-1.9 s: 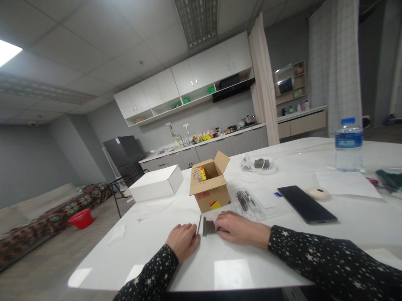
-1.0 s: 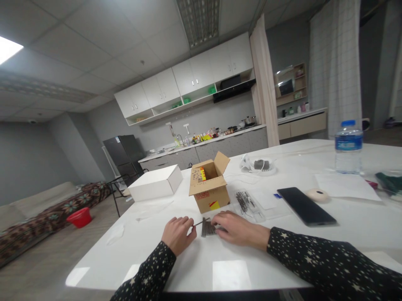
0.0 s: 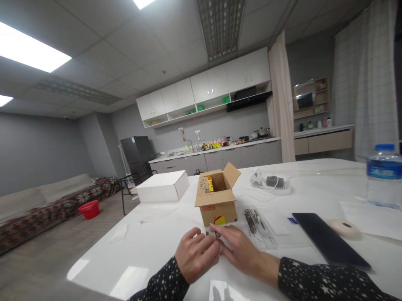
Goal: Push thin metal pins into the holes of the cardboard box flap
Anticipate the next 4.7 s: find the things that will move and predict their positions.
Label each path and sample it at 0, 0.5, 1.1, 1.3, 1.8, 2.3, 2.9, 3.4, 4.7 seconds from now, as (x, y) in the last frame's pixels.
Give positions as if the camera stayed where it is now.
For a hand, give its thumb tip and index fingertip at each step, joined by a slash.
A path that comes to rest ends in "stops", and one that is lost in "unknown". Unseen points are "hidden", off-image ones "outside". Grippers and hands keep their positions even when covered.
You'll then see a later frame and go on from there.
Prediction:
thin dark metal pin: (214, 233) (209, 209) (211, 175) (209, 175) (202, 183) (196, 188) (194, 194) (188, 194) (182, 193)
open brown cardboard box: (216, 200) (216, 200) (215, 201) (214, 203) (212, 205) (210, 204) (210, 206) (208, 206) (206, 206)
left hand: (216, 246)/(216, 250) (198, 213)/(196, 220) (196, 199)/(196, 212) (196, 207)/(197, 216) (191, 213)/(195, 209) (189, 214)/(194, 207) (188, 219)/(193, 212) (184, 218)/(189, 212) (179, 217)/(181, 209)
right hand: (219, 242)/(210, 227) (220, 206)/(215, 206) (206, 181)/(205, 184) (203, 181)/(203, 183) (196, 187)/(197, 182) (190, 189)/(191, 183) (189, 195)/(189, 190) (184, 198)/(183, 194) (179, 197)/(180, 176)

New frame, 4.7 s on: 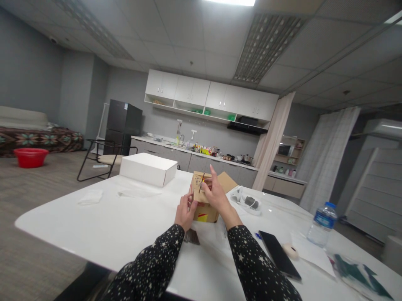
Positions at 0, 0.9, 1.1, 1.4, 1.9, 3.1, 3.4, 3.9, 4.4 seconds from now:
left hand: (194, 200)/(193, 195) (193, 200)/(193, 195) (194, 201)/(193, 195) (196, 201)/(194, 195) (196, 200)/(195, 195) (197, 203)/(197, 200) (197, 207)/(197, 207) (192, 208)/(193, 207) (191, 210)/(192, 209)
right hand: (204, 184)/(209, 168) (201, 182)/(202, 170) (203, 181)/(202, 172) (207, 182)/(205, 174) (206, 189)/(202, 184) (204, 226)/(201, 229) (198, 238)/(195, 235) (192, 248)/(189, 229) (190, 246)/(187, 232)

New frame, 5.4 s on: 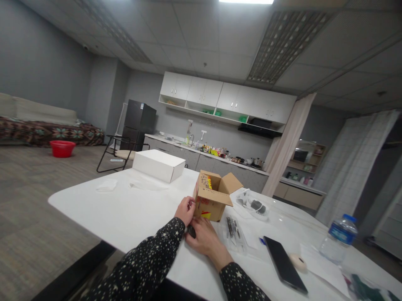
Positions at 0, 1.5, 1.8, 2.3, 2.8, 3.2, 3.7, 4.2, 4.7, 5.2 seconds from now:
right hand: (186, 234)/(186, 225) (189, 233)/(187, 224) (189, 231)/(188, 226) (187, 234)/(188, 231) (183, 234)/(188, 230) (185, 232)/(191, 230) (188, 233)/(188, 230) (186, 231)/(188, 230) (185, 232)/(191, 232) (190, 225)/(192, 229)

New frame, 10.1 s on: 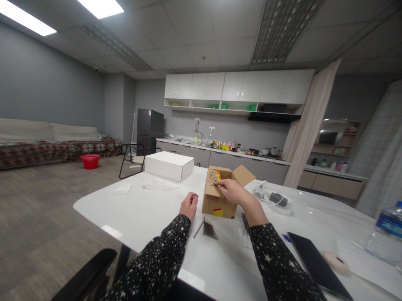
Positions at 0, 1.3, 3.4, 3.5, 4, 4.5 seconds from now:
thin dark metal pin: (199, 229) (196, 230) (194, 223) (194, 221) (204, 217) (204, 204)
right hand: (220, 187)/(213, 185) (196, 233)/(196, 232) (194, 228)/(197, 223) (196, 225)/(198, 221) (206, 213)/(204, 214) (212, 199)/(209, 199)

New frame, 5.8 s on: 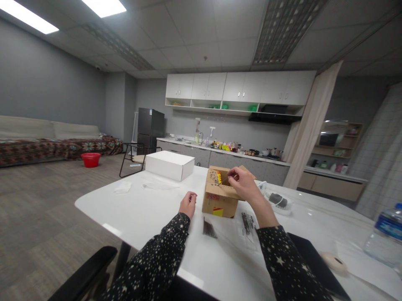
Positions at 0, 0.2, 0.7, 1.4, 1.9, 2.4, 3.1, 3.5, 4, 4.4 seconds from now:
right hand: (231, 178)/(228, 177) (229, 177)/(227, 175) (225, 176)/(222, 173) (225, 181)/(219, 179) (209, 196)/(206, 200) (212, 223)/(209, 227) (209, 230)/(205, 233) (206, 233)/(201, 233) (206, 233)/(199, 234) (205, 233)/(200, 236)

